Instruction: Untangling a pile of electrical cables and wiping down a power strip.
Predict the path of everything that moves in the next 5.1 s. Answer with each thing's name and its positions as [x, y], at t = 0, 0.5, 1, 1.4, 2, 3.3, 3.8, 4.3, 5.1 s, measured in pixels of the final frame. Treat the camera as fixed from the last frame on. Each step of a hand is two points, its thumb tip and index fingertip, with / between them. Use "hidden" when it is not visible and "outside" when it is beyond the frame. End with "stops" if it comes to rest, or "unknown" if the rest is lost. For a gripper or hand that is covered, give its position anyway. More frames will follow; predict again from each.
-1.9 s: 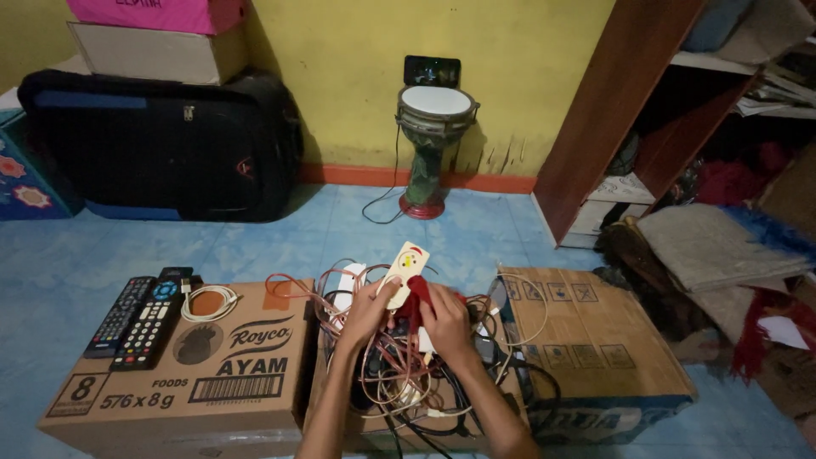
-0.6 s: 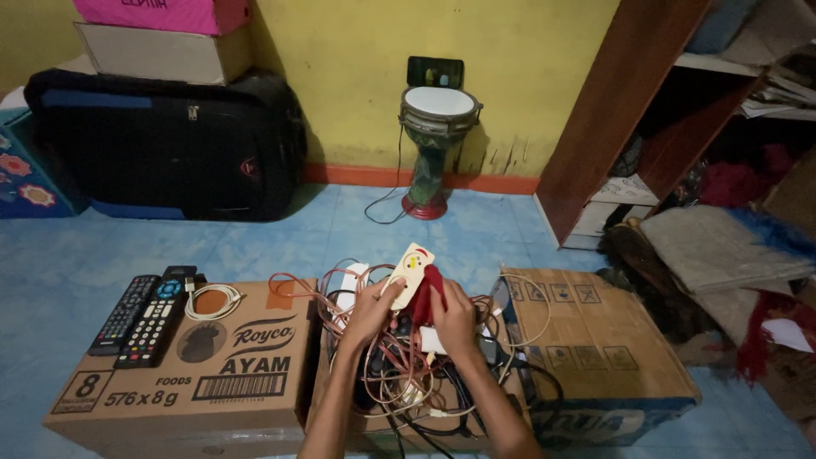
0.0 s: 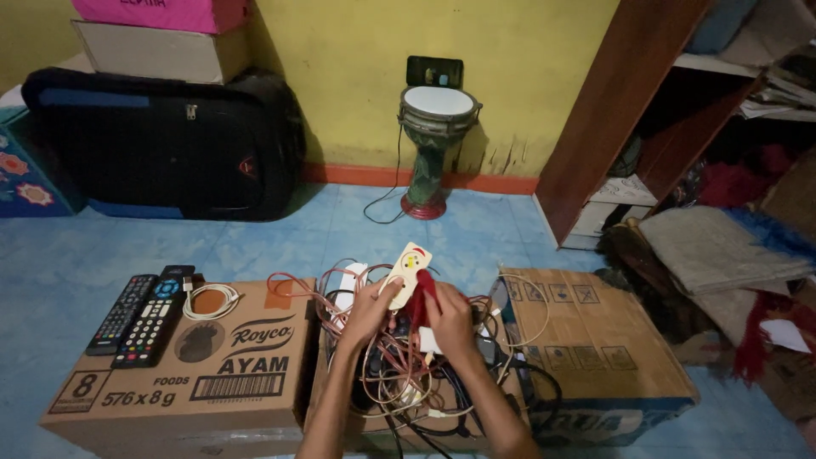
right hand: [431, 292]/[429, 283] [425, 297]/[423, 285] [416, 312]/[415, 296] [440, 299]/[441, 274] [426, 306]/[411, 284] [420, 306]/[417, 277] stops

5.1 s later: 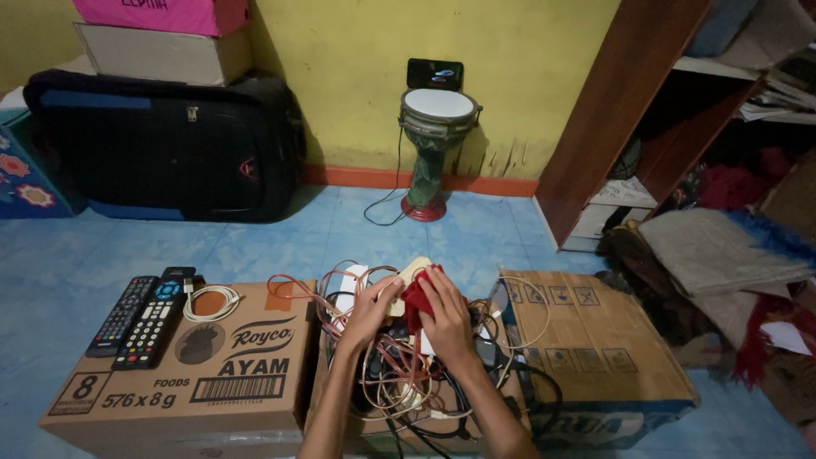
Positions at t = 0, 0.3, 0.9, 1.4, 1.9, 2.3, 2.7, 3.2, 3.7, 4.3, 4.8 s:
right hand: [420, 308]/[422, 276] [423, 303]/[426, 274] [426, 302]/[425, 277] [428, 303]/[424, 275] [429, 302]/[420, 277] [423, 303]/[420, 279] [415, 315]/[412, 284] [422, 315]/[409, 288] [417, 308]/[409, 288] [427, 305]/[423, 279] [426, 301]/[420, 281]

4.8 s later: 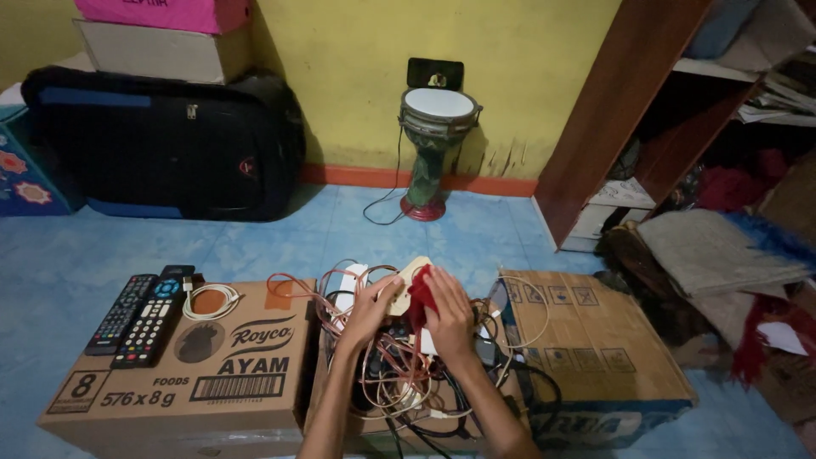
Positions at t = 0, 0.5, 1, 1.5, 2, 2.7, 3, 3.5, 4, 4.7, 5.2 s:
cream power strip with red cord: [407, 283] [409, 283] [406, 285] [408, 287] [407, 288] [408, 278] [410, 277] [389, 210] [328, 227] [270, 241] [400, 302]
red cloth: [422, 292] [419, 300] [424, 298] [427, 301] [448, 291] [604, 342] stops
left hand: [397, 281]/[405, 282] [391, 286]/[400, 300] [404, 305]/[409, 274] [405, 311]/[408, 273] [404, 311]/[406, 275] [386, 276]/[396, 275] [390, 275]/[396, 273] [359, 230]/[385, 217] [320, 228]/[345, 229] [257, 225]/[289, 215] [395, 323]/[406, 294]
right hand: [428, 299]/[422, 279] [417, 306]/[413, 288] [414, 306]/[415, 284] [416, 312]/[410, 288] [448, 284]/[453, 272] [573, 330]/[591, 316] [550, 301]/[567, 283] [405, 317]/[404, 289] [453, 310]/[448, 304] [514, 294]/[510, 288] [510, 295]/[500, 291]

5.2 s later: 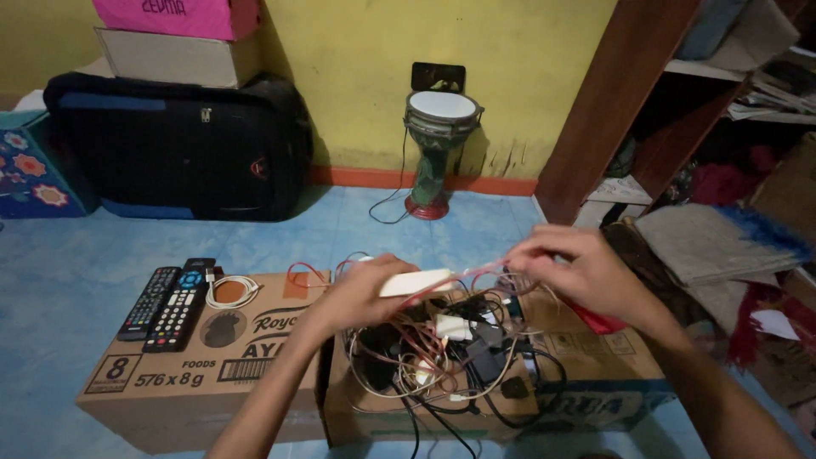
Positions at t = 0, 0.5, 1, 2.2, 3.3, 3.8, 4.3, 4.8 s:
cream power strip with red cord: [414, 283] [432, 280] [392, 240] [415, 238] [388, 254] [410, 279] [411, 300] [414, 311]
left hand: [410, 302]/[419, 276] [453, 278]/[453, 243] [399, 214]/[396, 203] [431, 231]/[418, 206] [403, 226]/[408, 225] [428, 254]/[430, 257] [439, 292]/[443, 247] [436, 317]/[455, 285]
right hand: [518, 269]/[509, 266] [502, 220]/[492, 225] [446, 316]/[434, 325] [462, 359]/[461, 343] [467, 365]/[469, 360] [537, 248]/[531, 251] [569, 232]/[561, 237] [582, 226]/[574, 229]

